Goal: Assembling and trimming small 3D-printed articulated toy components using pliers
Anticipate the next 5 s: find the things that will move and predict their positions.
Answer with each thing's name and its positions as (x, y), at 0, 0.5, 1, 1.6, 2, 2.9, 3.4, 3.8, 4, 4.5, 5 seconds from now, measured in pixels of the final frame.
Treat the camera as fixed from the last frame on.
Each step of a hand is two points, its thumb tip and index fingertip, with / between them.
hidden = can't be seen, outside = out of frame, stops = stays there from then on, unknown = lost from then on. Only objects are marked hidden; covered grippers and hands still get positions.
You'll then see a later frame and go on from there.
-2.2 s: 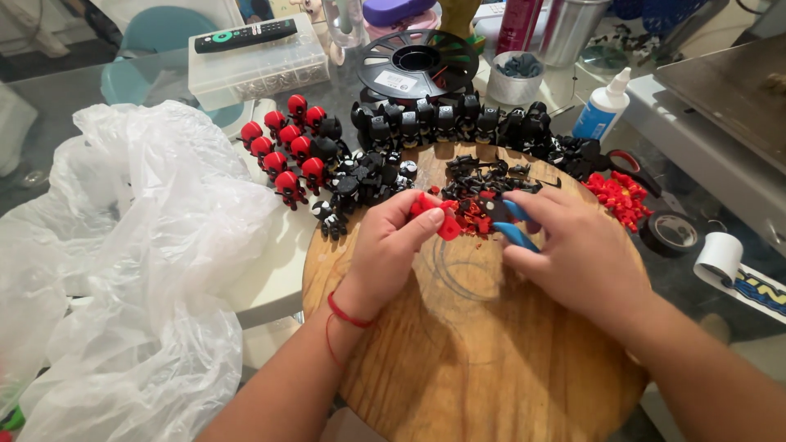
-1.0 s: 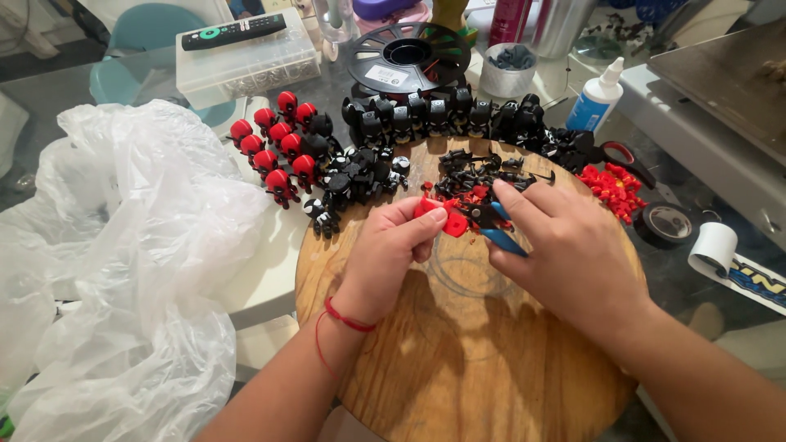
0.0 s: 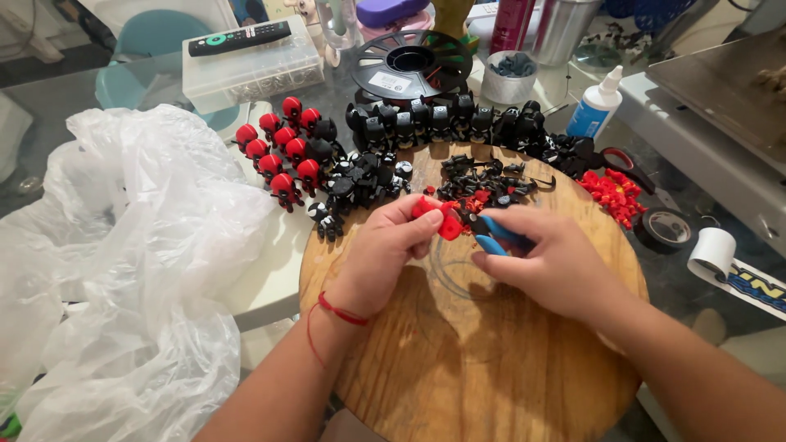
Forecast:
blue-handled cutting pliers: (491, 233) (498, 253) (525, 233) (511, 214) (495, 225) (503, 229) (503, 229) (503, 229) (502, 231) (512, 216) (511, 212)
left hand: (442, 213)/(444, 216) (441, 211)/(450, 209) (449, 235)/(444, 246) (444, 224)/(443, 222) (443, 220)/(447, 214) (443, 226)/(451, 223) (445, 226)/(451, 243) (446, 229)/(451, 244) (446, 226)/(452, 236) (440, 219)/(448, 213) (436, 218)/(448, 214)
right hand: (480, 259)/(475, 230) (489, 260)/(467, 253) (511, 228)/(487, 224) (500, 240)/(515, 180) (488, 244)/(490, 184) (490, 244)/(490, 189) (491, 237)/(491, 194) (498, 241)/(490, 199) (488, 246)/(488, 215) (502, 242)/(504, 190) (495, 242)/(501, 190)

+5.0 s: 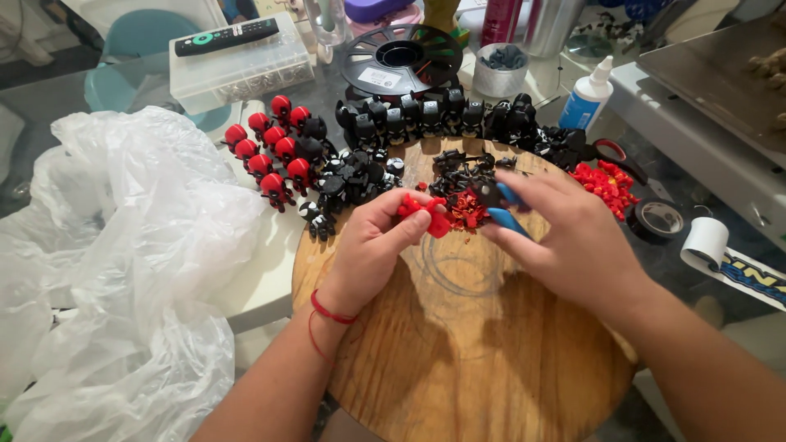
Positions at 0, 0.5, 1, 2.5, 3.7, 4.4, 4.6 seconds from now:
blue-handled cutting pliers: (504, 206) (516, 225) (511, 223) (517, 223) (514, 251) stops
small red 3D-printed toy figure: (425, 216) (437, 208) (478, 234) (445, 211) (457, 245) (459, 230) (457, 234)
left hand: (428, 214)/(440, 210) (437, 219)/(447, 194) (460, 235)/(487, 207) (446, 217)/(454, 196) (461, 245)/(476, 221) (459, 240)/(466, 228) (453, 237)/(463, 227)
right hand: (488, 237)/(494, 184) (499, 215)/(481, 214) (492, 223)/(488, 215) (492, 244)/(487, 189) (515, 266)/(481, 224) (490, 262)/(475, 243) (490, 273)/(469, 254)

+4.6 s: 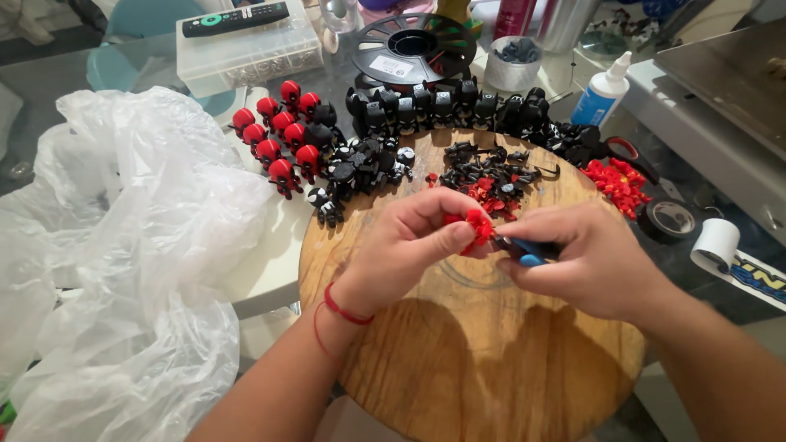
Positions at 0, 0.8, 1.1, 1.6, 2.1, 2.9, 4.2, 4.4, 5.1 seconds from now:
blue-handled cutting pliers: (526, 252) (527, 235) (520, 225) (527, 208) (526, 205) (496, 239) (494, 243) (503, 232) (501, 249)
small red 3D-printed toy figure: (473, 228) (478, 224) (473, 213) (455, 206) (441, 203) (446, 196) (451, 225) (461, 203) (462, 204)
left hand: (469, 232)/(479, 222) (474, 210)/(484, 215) (466, 203)/(476, 203) (449, 190)/(455, 199) (440, 190)/(449, 195) (439, 189)/(446, 182) (458, 214)/(481, 200) (448, 185)/(467, 182) (452, 201)/(452, 222)
right hand: (502, 270)/(482, 249) (510, 225)/(505, 212) (511, 215)/(507, 202) (527, 213)/(520, 186) (507, 217)/(515, 175) (467, 263)/(477, 246) (479, 255)/(487, 223) (480, 252)/(475, 230) (479, 267)/(470, 250)

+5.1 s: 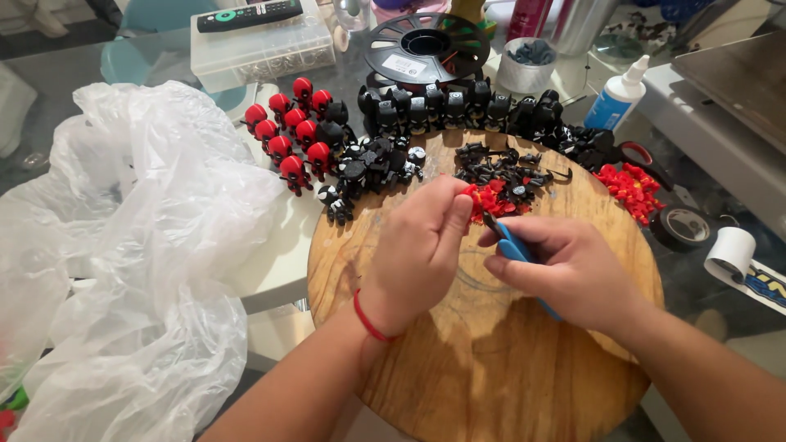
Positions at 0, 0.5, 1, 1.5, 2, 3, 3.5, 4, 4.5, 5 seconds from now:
blue-handled cutting pliers: (512, 248) (526, 228) (533, 205) (516, 219) (518, 223) (508, 222) (522, 215) (511, 228) (513, 235) (513, 239)
small red 3D-printed toy figure: (475, 201) (467, 199) (453, 196) (460, 199) (464, 205) (449, 202) (455, 195) (459, 213) (456, 222) (461, 223)
left hand: (466, 198)/(464, 219) (456, 186)/(467, 217) (459, 198)/(464, 213) (466, 200)/(470, 201) (468, 205)/(468, 211) (458, 200)/(444, 234) (452, 190)/(457, 208) (459, 209)/(442, 240) (462, 217)/(441, 239) (464, 218)/(459, 237)
right hand: (489, 266)/(481, 248) (499, 245)/(496, 227) (529, 228)/(538, 188) (496, 242)/(505, 204) (503, 239)/(520, 228) (500, 233)/(509, 205) (513, 223)/(519, 182) (509, 237)/(503, 190) (500, 249)/(496, 200) (501, 251)/(501, 218)

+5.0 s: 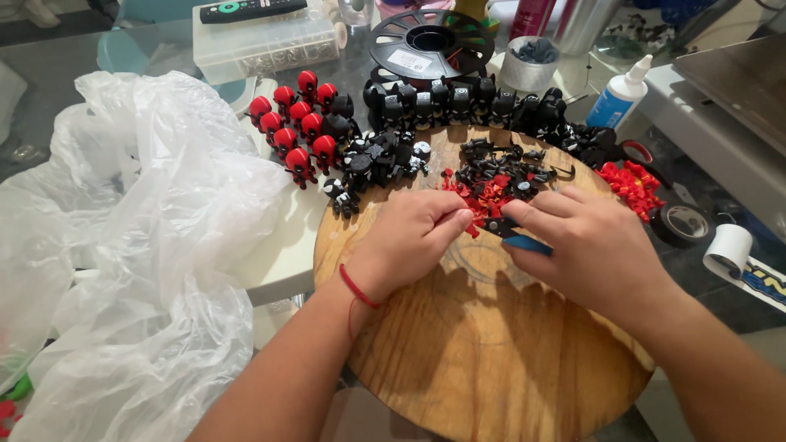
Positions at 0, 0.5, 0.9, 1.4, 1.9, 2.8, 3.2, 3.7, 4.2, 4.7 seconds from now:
blue-handled cutting pliers: (517, 235) (531, 214) (542, 194) (521, 215) (518, 218) (514, 222) (513, 222) (526, 220) (530, 205) (516, 224)
small red 3D-printed toy figure: (467, 219) (466, 208) (462, 197) (466, 202) (468, 204) (472, 209) (471, 211) (472, 207) (453, 198) (450, 198)
left hand: (470, 213)/(464, 232) (463, 206)/(456, 223) (457, 200)/(461, 204) (466, 206)/(464, 210) (466, 210)/(459, 212) (473, 220)/(463, 218) (472, 220)/(461, 221) (471, 212)/(469, 209) (463, 204)/(466, 193) (462, 201)/(466, 203)
right hand: (505, 247)/(506, 214) (511, 230)/(505, 211) (535, 210)/(542, 163) (507, 219)/(506, 175) (505, 223)/(502, 179) (508, 227)/(503, 196) (512, 227)/(504, 200) (504, 236)/(503, 207) (517, 226)/(526, 178) (505, 244)/(512, 199)

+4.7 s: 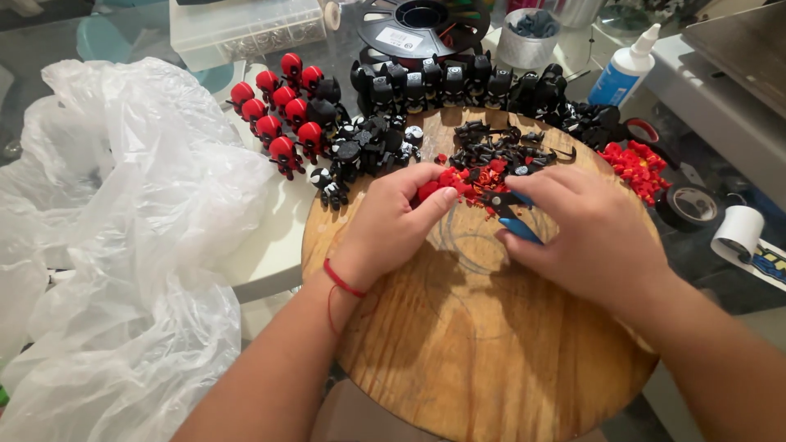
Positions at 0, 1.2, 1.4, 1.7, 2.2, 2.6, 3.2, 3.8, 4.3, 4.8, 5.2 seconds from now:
blue-handled cutting pliers: (512, 212) (504, 219) (502, 218) (512, 217) (528, 188) (507, 209) (504, 221) (501, 220) (508, 224) (509, 223) (506, 214)
small red 3D-printed toy figure: (442, 187) (448, 192) (450, 191) (447, 189) (443, 187) (456, 194) (463, 197) (455, 196) stops
left hand: (454, 190)/(460, 191) (459, 199)/(458, 213) (458, 199)/(456, 213) (456, 195)/(463, 199) (453, 192)/(460, 195) (456, 203)/(464, 196) (461, 207)/(467, 196) (460, 203)/(449, 217) (462, 206)/(441, 222) (462, 208)/(440, 224) (457, 206)/(453, 218)
right hand: (501, 234)/(509, 187) (497, 232)/(498, 188) (495, 236)/(496, 194) (496, 233)/(489, 203) (512, 204)/(523, 167) (498, 229)/(500, 185) (495, 239)/(496, 195) (493, 238)/(492, 201) (496, 240)/(502, 202) (501, 234)/(503, 203) (503, 218)/(502, 193)

